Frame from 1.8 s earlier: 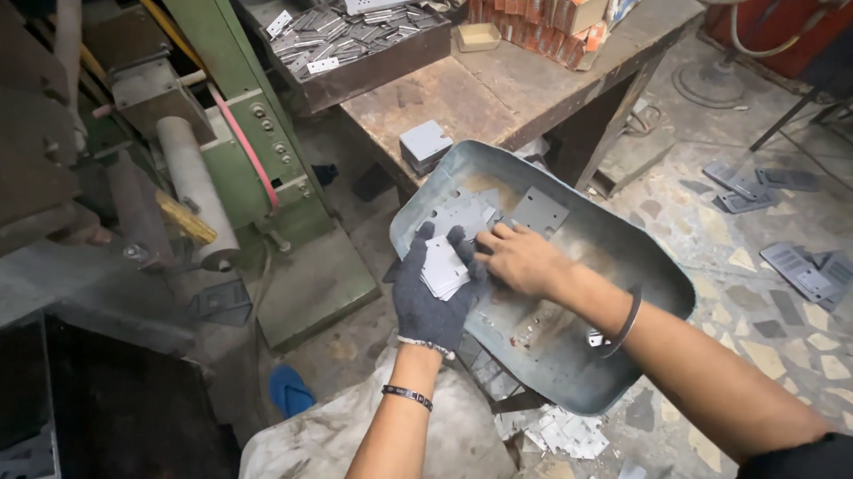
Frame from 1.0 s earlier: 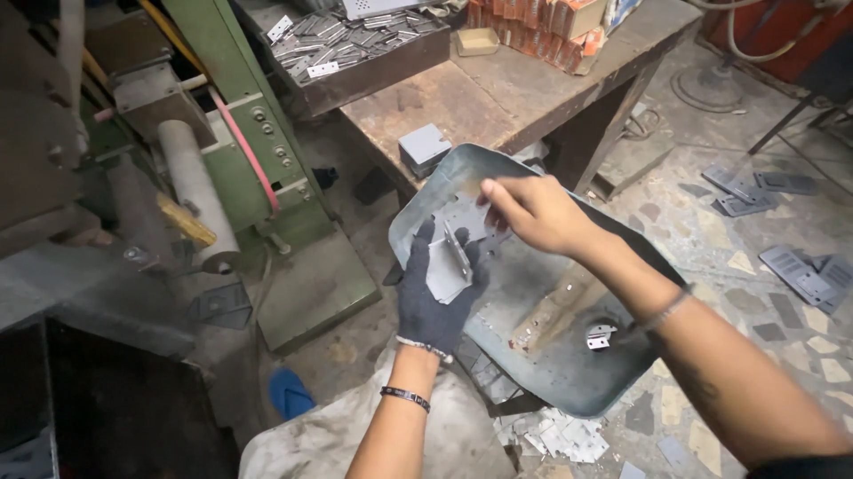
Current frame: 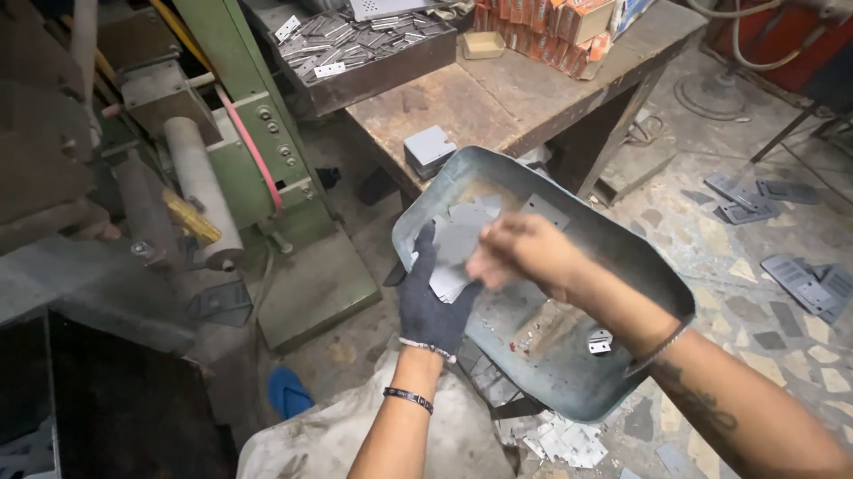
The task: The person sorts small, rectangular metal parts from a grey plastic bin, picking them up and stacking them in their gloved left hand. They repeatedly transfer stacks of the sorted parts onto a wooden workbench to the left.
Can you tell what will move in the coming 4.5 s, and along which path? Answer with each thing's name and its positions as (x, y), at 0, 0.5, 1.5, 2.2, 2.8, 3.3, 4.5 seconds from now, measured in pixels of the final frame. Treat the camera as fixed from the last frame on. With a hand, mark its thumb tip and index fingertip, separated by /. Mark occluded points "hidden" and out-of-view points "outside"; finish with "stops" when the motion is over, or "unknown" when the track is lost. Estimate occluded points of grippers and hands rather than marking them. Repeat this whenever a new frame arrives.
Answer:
grey metal plate: (457, 245) (434, 271) hidden hidden hidden hidden hidden
grey metal plate: (546, 214) (546, 214) (500, 209) (447, 270) hidden hidden hidden
grey metal plate: hidden hidden hidden hidden (492, 220) (454, 275) hidden
left hand: (425, 242)/(441, 222) (404, 248)/(418, 234) (414, 248)/(427, 234) (425, 259)/(434, 229) (418, 245)/(423, 228) (437, 254)/(436, 237) (427, 245)/(462, 227)
right hand: (488, 228)/(479, 240) (469, 255)/(461, 200) (515, 192)/(520, 181) (495, 213)/(482, 202) (501, 202)/(501, 182) (514, 243)/(500, 207) (497, 266)/(470, 259)

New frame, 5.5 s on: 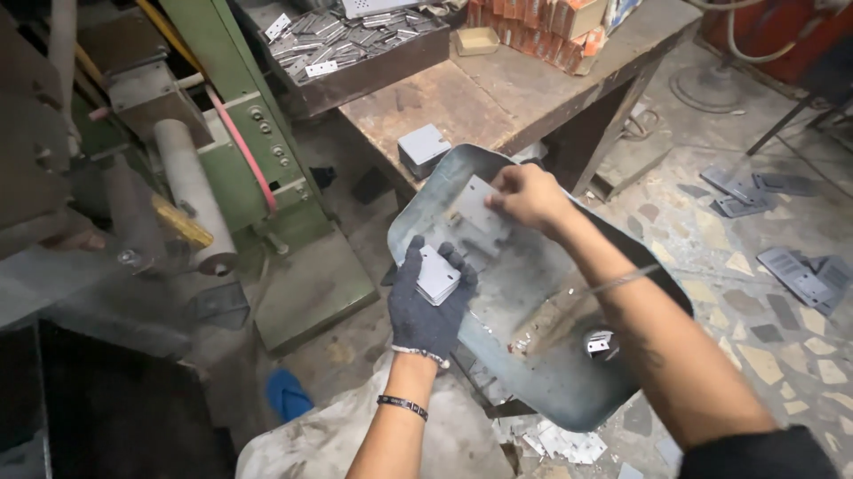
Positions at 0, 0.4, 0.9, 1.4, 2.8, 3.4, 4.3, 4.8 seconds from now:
grey metal plate: (480, 205) (461, 195) (424, 277) hidden hidden hidden hidden hidden
grey metal plate: hidden (486, 305) (467, 269) (447, 231) (435, 275) hidden hidden hidden
grey metal plate: hidden hidden hidden hidden (479, 199) (428, 274) hidden hidden
grey metal plate: hidden hidden hidden hidden hidden (470, 229) (433, 256) (429, 270)
left hand: (411, 249)/(424, 237) (409, 249)/(430, 240) (394, 256)/(412, 240) (396, 249)/(436, 233) (413, 259)/(418, 241) (411, 259)/(413, 235) (397, 254)/(436, 237) (393, 257)/(431, 234)
right hand: (490, 203)/(501, 196) (485, 206)/(487, 196) (478, 312)/(481, 275) (477, 231)/(473, 217) (505, 187)/(504, 194) (482, 213)/(489, 212) (457, 253)/(461, 248) (443, 310)/(426, 234)

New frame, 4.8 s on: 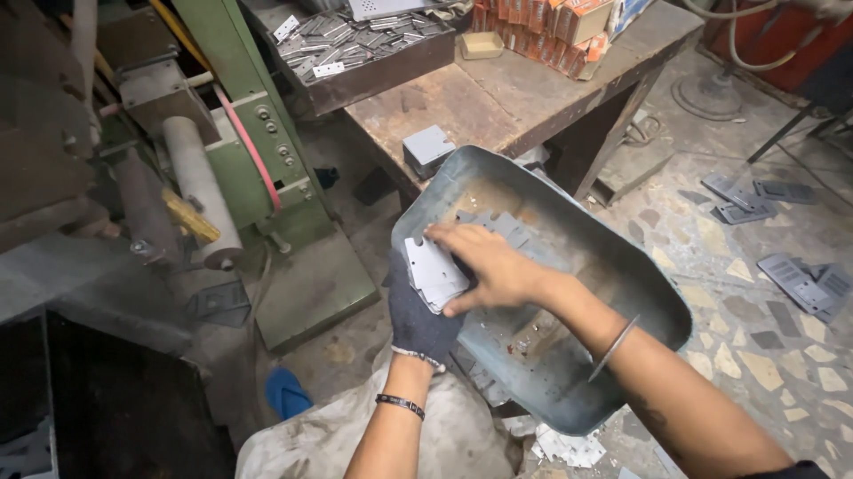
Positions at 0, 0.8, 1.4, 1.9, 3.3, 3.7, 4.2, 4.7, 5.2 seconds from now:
stack of grey metal plates: (435, 277) (438, 280) (446, 281) (450, 287) (442, 279) (452, 287) (451, 286) (446, 284) (439, 280)
grey metal plate: hidden hidden (489, 225) (453, 271) hidden hidden hidden hidden hidden
grey metal plate: hidden hidden hidden hidden (480, 238) (462, 283) (451, 279) (444, 281) hidden
grey metal plate: hidden hidden hidden hidden (504, 252) (495, 253) (483, 256) (470, 258) (439, 276)
left hand: (396, 254)/(435, 231) (396, 258)/(423, 242) (408, 250)/(439, 238) (427, 253)/(460, 239) (420, 248)/(445, 234) (427, 247)/(462, 235) (429, 250)/(463, 240) (412, 254)/(436, 246) (405, 254)/(426, 242)
right hand: (446, 306)/(430, 231) (480, 249)/(484, 197) (478, 266)/(480, 172) (436, 296)/(441, 238) (496, 211)/(497, 210) (444, 275)/(457, 259) (451, 259)/(457, 240) (492, 266)/(474, 246) (483, 262)/(481, 239)

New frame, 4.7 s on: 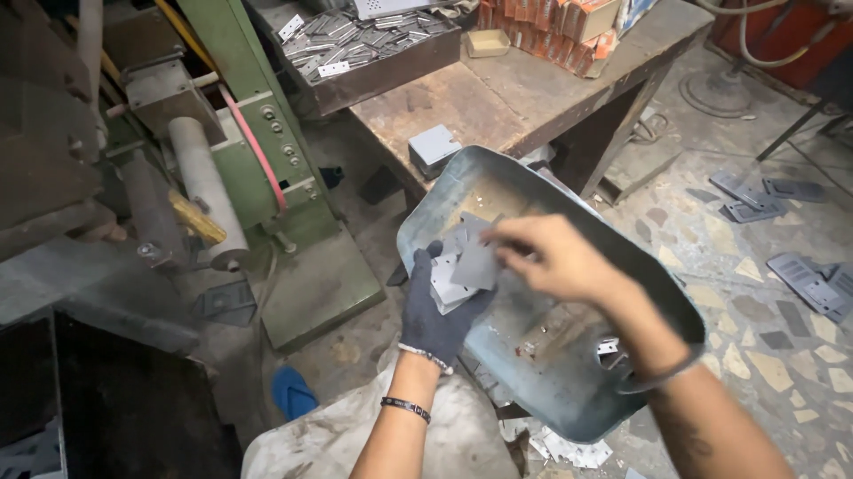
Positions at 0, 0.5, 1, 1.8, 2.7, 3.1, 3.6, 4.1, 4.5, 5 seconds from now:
grey metal plate: (477, 258) (445, 276) hidden hidden hidden hidden hidden hidden hidden hidden
grey metal plate: hidden hidden (468, 217) (476, 203) (461, 249) (436, 275) hidden hidden hidden hidden
left hand: (418, 254)/(442, 246) (411, 254)/(432, 242) (409, 252)/(427, 244) (419, 250)/(432, 240) (443, 274)/(436, 238) (435, 280)/(423, 247) (431, 279)/(424, 246) (433, 277)/(429, 243) (431, 277)/(429, 243) (417, 263)/(428, 244)
right hand: (500, 266)/(481, 246) (490, 261)/(487, 238) (488, 190)/(497, 183) (491, 199)/(501, 187) (506, 248)/(508, 239) (472, 249)/(483, 240) (495, 221)/(504, 210) (505, 231)/(510, 234) (490, 286)/(474, 237) (501, 262)/(514, 215)

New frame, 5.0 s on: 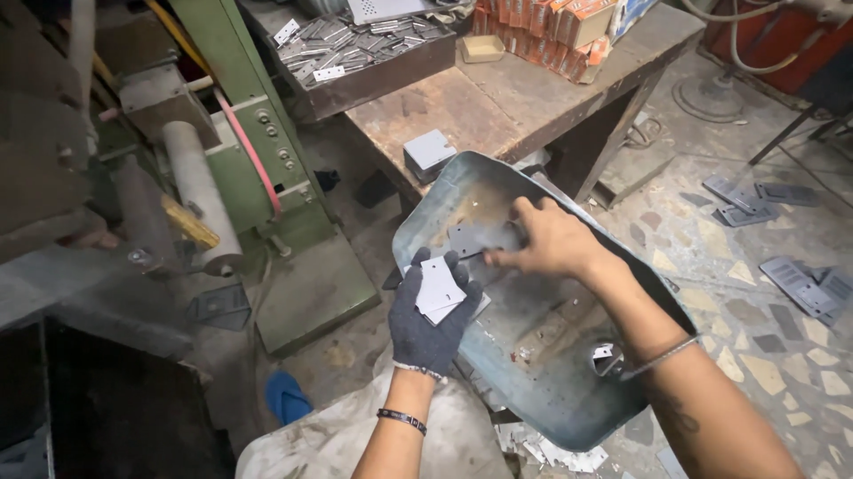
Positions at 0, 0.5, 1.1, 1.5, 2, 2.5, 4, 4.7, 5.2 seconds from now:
grey metal plate: (465, 241) (464, 241) (446, 266) (432, 285) (429, 284) hidden hidden hidden hidden
grey metal plate: hidden hidden hidden hidden hidden (457, 255) (443, 271) (435, 275) hidden
left hand: (414, 271)/(424, 251) (427, 276)/(423, 253) (415, 276)/(422, 253) (405, 275)/(422, 251) (391, 272)/(419, 255) (402, 270)/(422, 251) (416, 269)/(434, 251) (430, 284)/(418, 252) (437, 282)/(416, 255)
right hand: (497, 269)/(510, 222) (479, 232)/(482, 223) (460, 275)/(439, 252) (451, 275)/(448, 265) (459, 262)/(454, 236) (463, 240)/(461, 210) (475, 293)/(456, 291) (485, 256)/(489, 239) (488, 215)/(490, 206)

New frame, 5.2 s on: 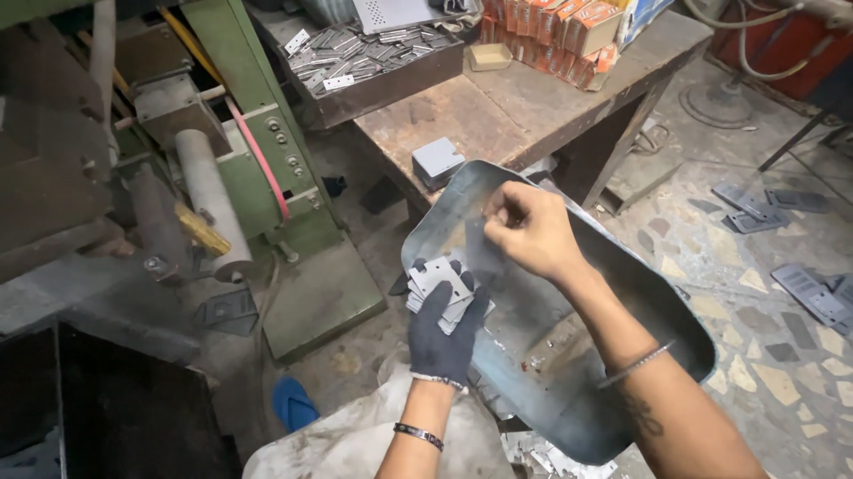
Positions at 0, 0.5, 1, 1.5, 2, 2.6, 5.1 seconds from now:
stack of grey metal plates: (443, 291) (450, 299) (456, 304) (462, 301) (463, 285) (443, 161) (452, 143)
grey metal plate: (482, 247) (450, 294) hidden hidden hidden hidden hidden
left hand: (445, 289)/(424, 262) (419, 281)/(442, 262) (425, 274)/(470, 258) (441, 279)/(472, 266) (446, 264)/(464, 255) (459, 184)/(439, 136) (450, 154)/(449, 137)
right hand: (496, 222)/(498, 213) (454, 297)/(431, 242) (468, 341)/(422, 260) (474, 338)/(436, 260) (477, 310)/(461, 271) (528, 381)/(506, 331) unknown

